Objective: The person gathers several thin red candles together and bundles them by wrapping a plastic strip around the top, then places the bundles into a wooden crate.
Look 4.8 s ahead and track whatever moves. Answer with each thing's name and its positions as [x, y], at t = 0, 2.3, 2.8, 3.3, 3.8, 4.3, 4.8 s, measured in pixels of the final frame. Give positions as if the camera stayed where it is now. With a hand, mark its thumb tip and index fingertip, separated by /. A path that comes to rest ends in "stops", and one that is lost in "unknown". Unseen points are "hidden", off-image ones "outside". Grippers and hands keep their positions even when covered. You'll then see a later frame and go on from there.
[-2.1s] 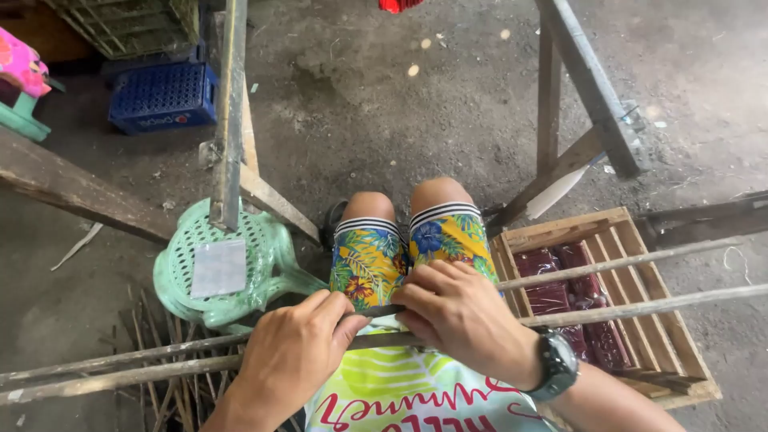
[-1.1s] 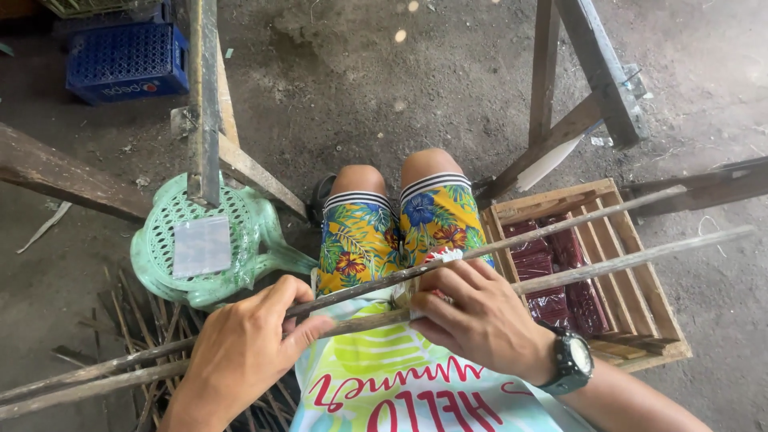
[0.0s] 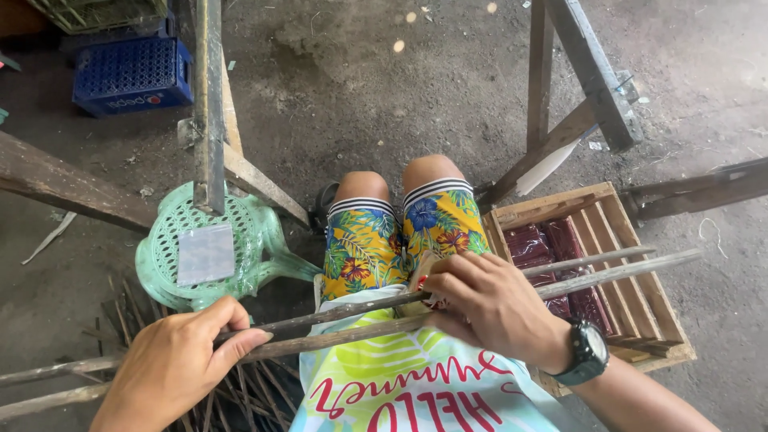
light brown wooden rod: [306, 344] [132, 349] outside hidden hidden hidden hidden
bagged bundle of red candles: [425, 282] [411, 298] [409, 293] [403, 298] [421, 302] [413, 297] [410, 291]
left hand: [261, 339]/[235, 331] [12, 368]/[57, 332] outside [329, 298]/[319, 285] [410, 290]/[395, 299] [394, 306]/[390, 310] [409, 298]/[393, 302]
right hand: [420, 319]/[427, 287] [426, 296]/[412, 265] [432, 289]/[420, 264] [428, 294]/[413, 280] [442, 294]/[414, 275] [441, 300]/[431, 290] [430, 313]/[433, 305]

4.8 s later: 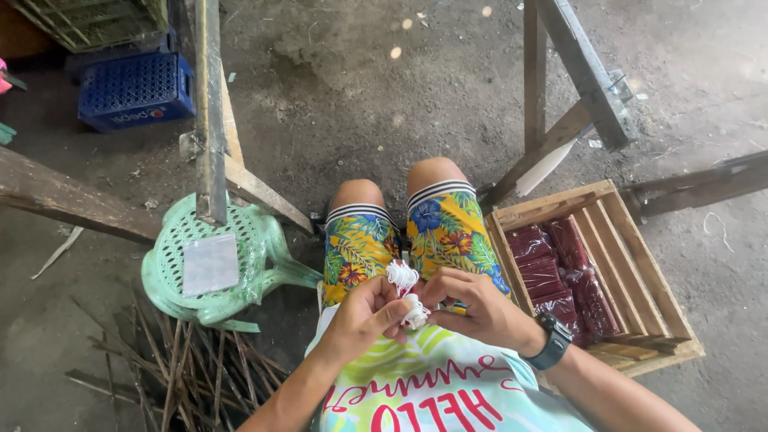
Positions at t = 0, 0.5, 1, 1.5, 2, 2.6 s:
bagged bundle of red candles: [409, 296] [420, 314] [422, 313] [461, 288] [462, 273] [470, 265]
left hand: [408, 304]/[393, 308] [418, 313]/[414, 315] [425, 320]/[412, 321] [417, 296]/[408, 310] [478, 287]/[457, 244] [471, 230]/[460, 199]
right hand: [428, 319]/[432, 310] [432, 311]/[448, 315] [442, 308]/[449, 319] [494, 266]/[499, 279] [517, 249]/[498, 240] [468, 281]/[462, 275]

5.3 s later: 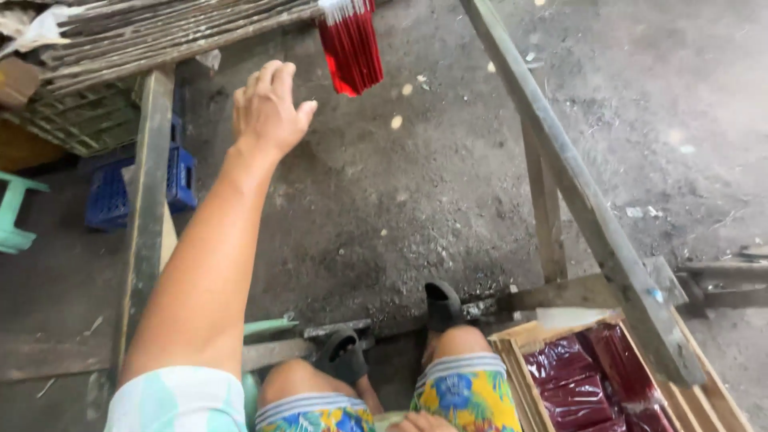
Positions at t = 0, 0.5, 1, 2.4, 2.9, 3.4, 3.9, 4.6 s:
thin brown wooden rod: hidden hidden [283, 118] [287, 283] [324, 293] [330, 290] [336, 285] [336, 285]
grey wax-speckled wooden rod: hidden hidden [281, 112] [276, 284] [315, 292] [324, 289] [336, 282] [336, 282]
bunch of red candles with white wicks: [354, 54] [354, 54] [351, 115] [400, 361] [376, 360] [370, 364] [379, 378] [379, 378]
bunch of red candles with white wicks: [341, 42] [341, 42] [334, 106] [367, 356] [357, 356] [352, 355] [372, 342] [372, 342]
left hand: [312, 106]/[291, 69] [306, 55]/[277, 4] [301, 123]/[281, 108] outside outside outside outside outside

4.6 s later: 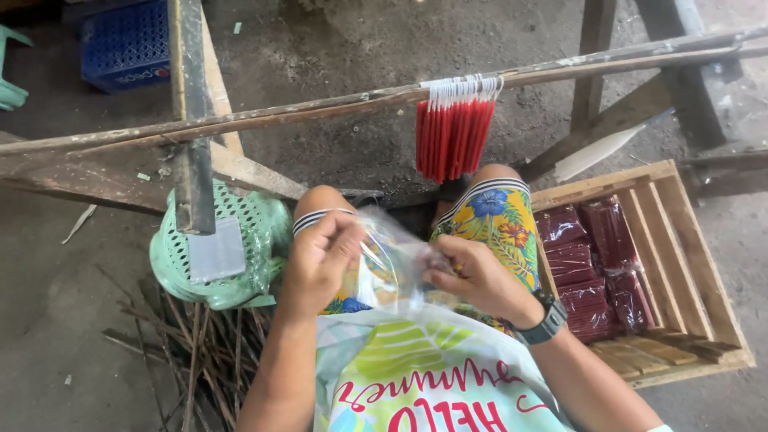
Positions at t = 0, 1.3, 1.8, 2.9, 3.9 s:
thin brown wooden rod: [384, 101] [384, 101] [384, 101] [412, 97] [422, 107]
bunch of red candles with white wicks: [456, 137] [456, 137] [456, 137] [462, 127] [432, 151]
clear plastic bag: [390, 258] [431, 225] [429, 228] [427, 242] [430, 250]
left hand: [360, 228]/[367, 236] [451, 263]/[432, 262] [398, 234]/[396, 237] [423, 99]/[422, 108] [460, 161]/[455, 159]
right hand: [427, 274]/[426, 262] [448, 248]/[441, 257] [451, 245]/[452, 258] [454, 240]/[458, 239] [451, 245]/[456, 236]

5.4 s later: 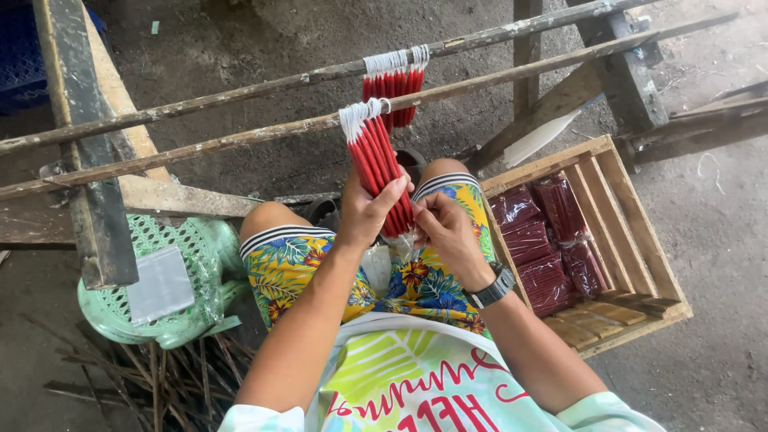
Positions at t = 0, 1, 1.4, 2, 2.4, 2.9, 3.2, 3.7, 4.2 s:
thin brown wooden rod: [346, 118] [334, 119] [334, 119] [334, 119] [334, 119] [367, 110] [360, 111] stops
grey wax-speckled wooden rod: [342, 70] [342, 70] [342, 70] [342, 70] [342, 70] [342, 70] [342, 70] [339, 80] [333, 103]
bunch of red candles with white wicks: [379, 170] [375, 170] [369, 155] [368, 152] [372, 141] [410, 132] [429, 128] [424, 131] [430, 127]
bunch of red candles with white wicks: [394, 91] [394, 91] [394, 91] [394, 91] [394, 91] [394, 91] [394, 91] [372, 124] [369, 167]
clear plastic bag: [400, 250] [391, 240] [367, 208] [368, 203] [381, 174] [404, 167] [418, 165] [407, 162] [417, 161]
left hand: [406, 179]/[395, 153] [372, 231]/[371, 231] [341, 187]/[344, 189] [358, 187]/[358, 191] [351, 144]/[339, 142] [347, 102]/[369, 99] [374, 91]/[345, 63] [409, 95]/[403, 90] [387, 179]/[396, 155]
right hand: [415, 206]/[414, 211] [404, 189]/[406, 197] [395, 173]/[400, 173] [374, 199]/[370, 182] [383, 184]/[382, 182] [404, 180]/[401, 171] [418, 174]/[408, 171] [424, 179]/[416, 178] [429, 176]/[418, 173]

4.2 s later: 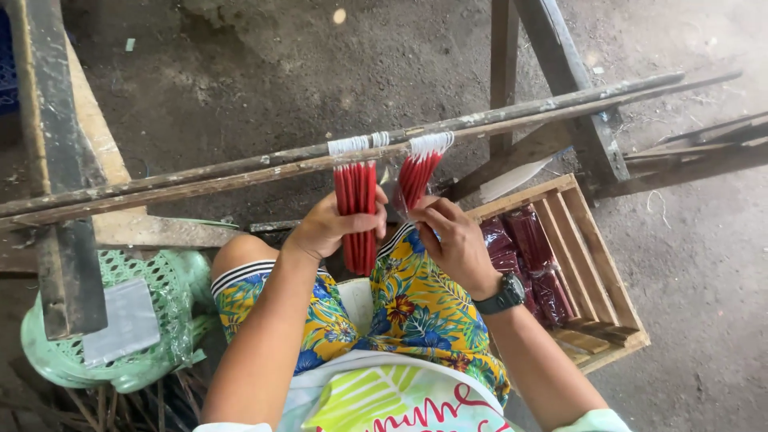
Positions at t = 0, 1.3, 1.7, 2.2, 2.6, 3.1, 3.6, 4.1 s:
grey wax-speckled wooden rod: [326, 150] [304, 121] [303, 125] [314, 133] [313, 137] [302, 128] [301, 129] [309, 125]
bunch of red candles with white wicks: [358, 210] [370, 168] [368, 171] [373, 178] [372, 179] [361, 173] stops
clear plastic bag: [406, 206] [413, 217] [411, 220] [415, 222] [414, 224] [410, 220] stops
left hand: [377, 224]/[385, 200] [370, 138]/[352, 133] [369, 145]/[348, 135] [395, 168]/[370, 157] [386, 163]/[365, 156] [371, 159]/[355, 142] [373, 158]/[357, 150] [379, 156]/[369, 152]
right hand: [417, 221]/[406, 218] [413, 233]/[404, 219] [409, 239]/[400, 225] [404, 244]/[397, 232] [410, 245]/[404, 231] [411, 243]/[408, 232] [418, 233]/[413, 228] [411, 233]/[408, 228]

